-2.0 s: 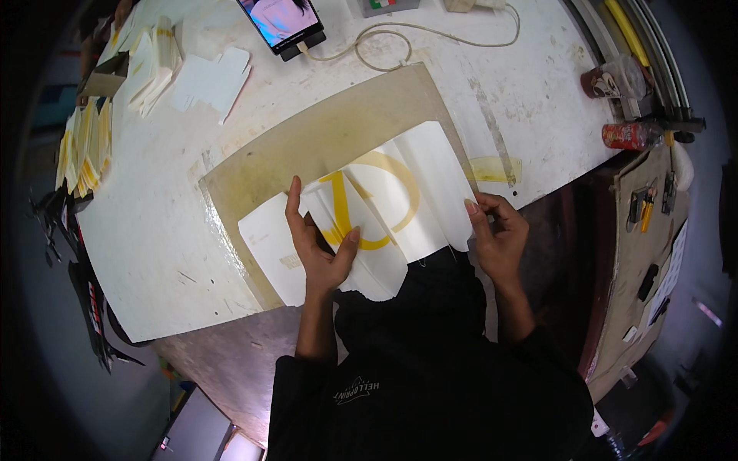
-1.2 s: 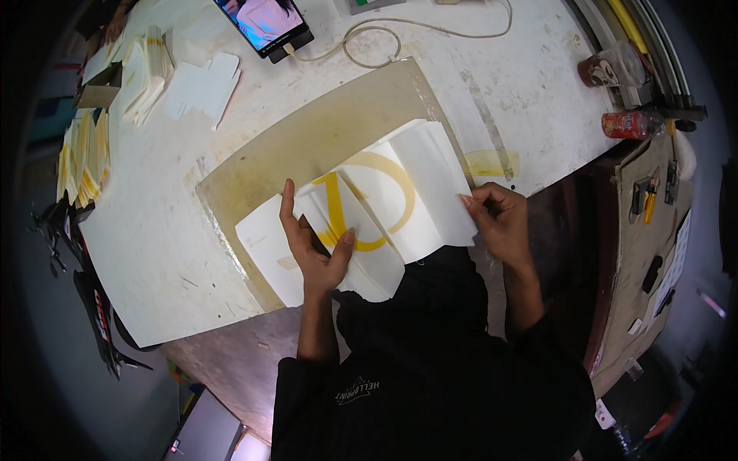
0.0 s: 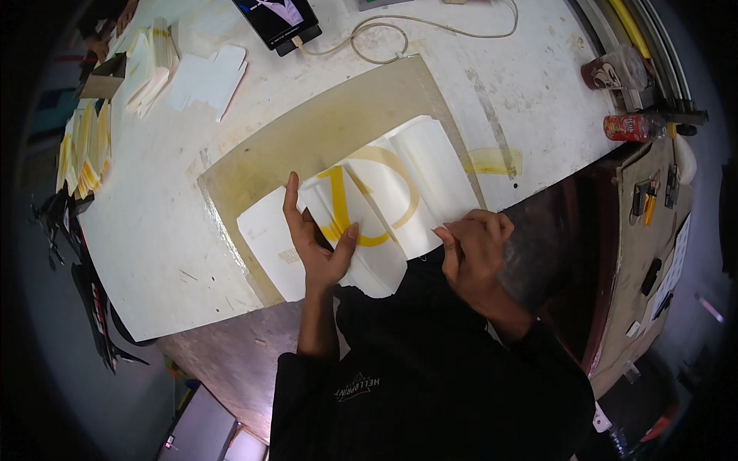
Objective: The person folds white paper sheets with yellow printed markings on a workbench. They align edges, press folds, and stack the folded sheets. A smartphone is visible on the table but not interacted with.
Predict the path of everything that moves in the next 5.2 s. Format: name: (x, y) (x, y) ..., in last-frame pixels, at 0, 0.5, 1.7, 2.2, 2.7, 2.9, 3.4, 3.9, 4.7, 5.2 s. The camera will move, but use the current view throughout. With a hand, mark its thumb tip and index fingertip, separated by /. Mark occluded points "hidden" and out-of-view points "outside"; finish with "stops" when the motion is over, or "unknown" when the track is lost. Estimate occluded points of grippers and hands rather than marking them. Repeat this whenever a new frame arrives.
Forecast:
right hand: (439, 231)/(447, 230) (449, 226)/(452, 212) (408, 247)/(420, 248) (468, 205)/(480, 196) (429, 242)/(438, 236) (426, 222)/(435, 210) (391, 276)/(392, 246) (465, 208)/(478, 201) (468, 205)/(474, 191) (450, 218)/(456, 193)

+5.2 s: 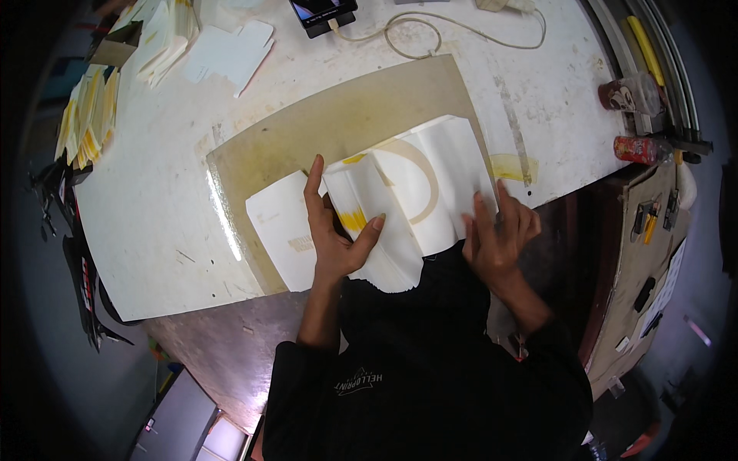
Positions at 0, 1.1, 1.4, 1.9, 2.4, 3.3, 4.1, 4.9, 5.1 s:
left hand: (380, 217)/(317, 157) (381, 216)/(316, 156) (379, 216)/(318, 157) (380, 216)/(318, 157) (377, 217)/(313, 158) (386, 218)/(321, 153) (358, 222)/(300, 161) (387, 222)/(320, 155) (377, 219)/(316, 155)
right hand: (467, 218)/(476, 194) (480, 209)/(492, 204) (483, 210)/(490, 206) (450, 231)/(460, 213) (443, 221)/(459, 222) (399, 280)/(409, 272) (446, 240)/(456, 225) (393, 275)/(396, 264) (432, 253)/(445, 239)

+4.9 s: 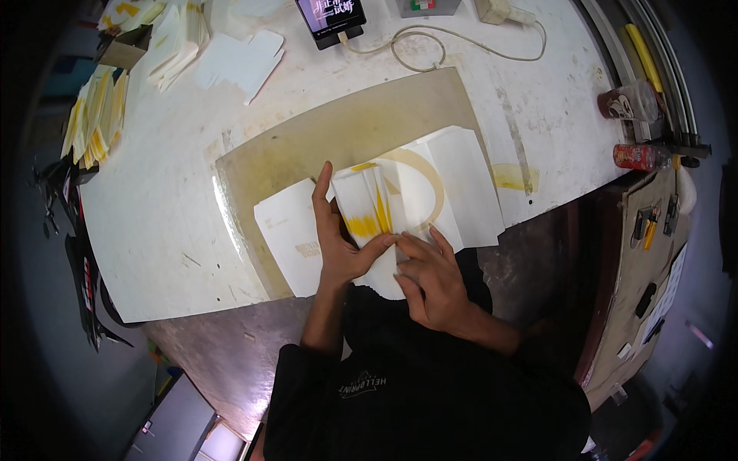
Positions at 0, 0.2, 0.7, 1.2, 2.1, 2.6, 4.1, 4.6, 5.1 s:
left hand: (393, 229)/(329, 163) (384, 226)/(325, 163) (377, 227)/(322, 166) (379, 227)/(324, 166) (389, 228)/(327, 164) unknown
right hand: (398, 281)/(401, 270) (436, 260)/(449, 246) (485, 215)/(495, 216) (491, 215)/(498, 206) (393, 288)/(400, 268) (478, 221)/(492, 206) (487, 215)/(499, 210) (451, 239)/(458, 232) (406, 278)/(412, 272)

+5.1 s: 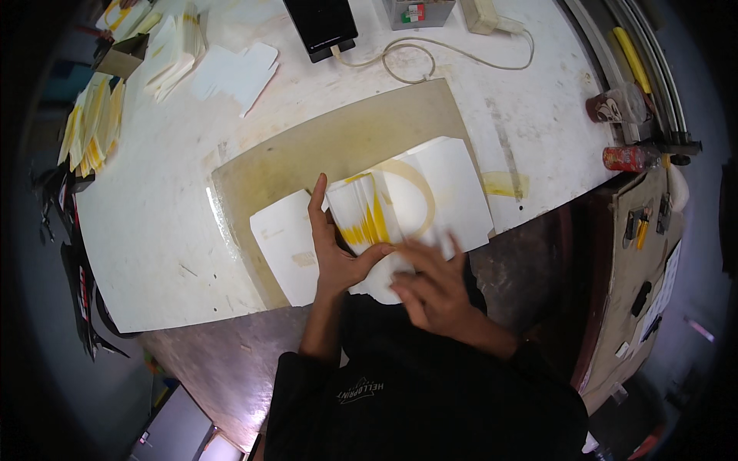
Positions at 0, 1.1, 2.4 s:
left hand: (391, 239)/(324, 175) (377, 239)/(319, 181) (372, 236)/(313, 182)
right hand: (401, 286)/(406, 279) (468, 239)/(473, 229) (448, 246)/(458, 232)

